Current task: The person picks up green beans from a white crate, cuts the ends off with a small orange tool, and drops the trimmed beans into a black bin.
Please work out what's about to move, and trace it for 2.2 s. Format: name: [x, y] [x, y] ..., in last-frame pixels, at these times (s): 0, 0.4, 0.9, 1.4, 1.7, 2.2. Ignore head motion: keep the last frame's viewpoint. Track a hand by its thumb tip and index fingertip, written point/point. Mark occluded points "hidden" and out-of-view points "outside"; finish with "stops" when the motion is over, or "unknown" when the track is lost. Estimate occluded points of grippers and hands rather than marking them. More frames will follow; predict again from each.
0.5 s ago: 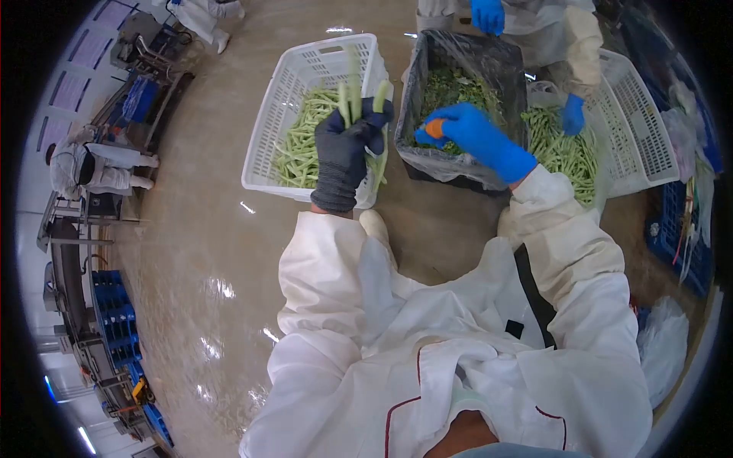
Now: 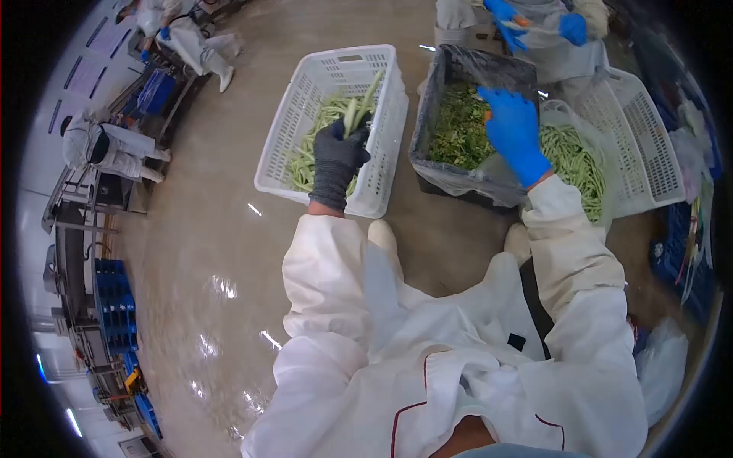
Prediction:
bunch of green beans: [356, 118] [397, 134] [389, 126] [355, 123] [361, 118] [371, 125]
small orange cutting tool: [488, 117] [461, 125] [458, 123] [433, 147] [434, 143] [430, 149]
left hand: [367, 130]/[365, 124] [397, 147]/[392, 135] [403, 116]/[415, 108] [336, 102]/[353, 75] [358, 101]/[379, 77] [366, 104]/[388, 79]
right hand: [491, 114]/[485, 89] [465, 127]/[449, 110] [454, 131]/[438, 114] [428, 163]/[413, 159] [427, 147]/[414, 148] [433, 149]/[414, 141]

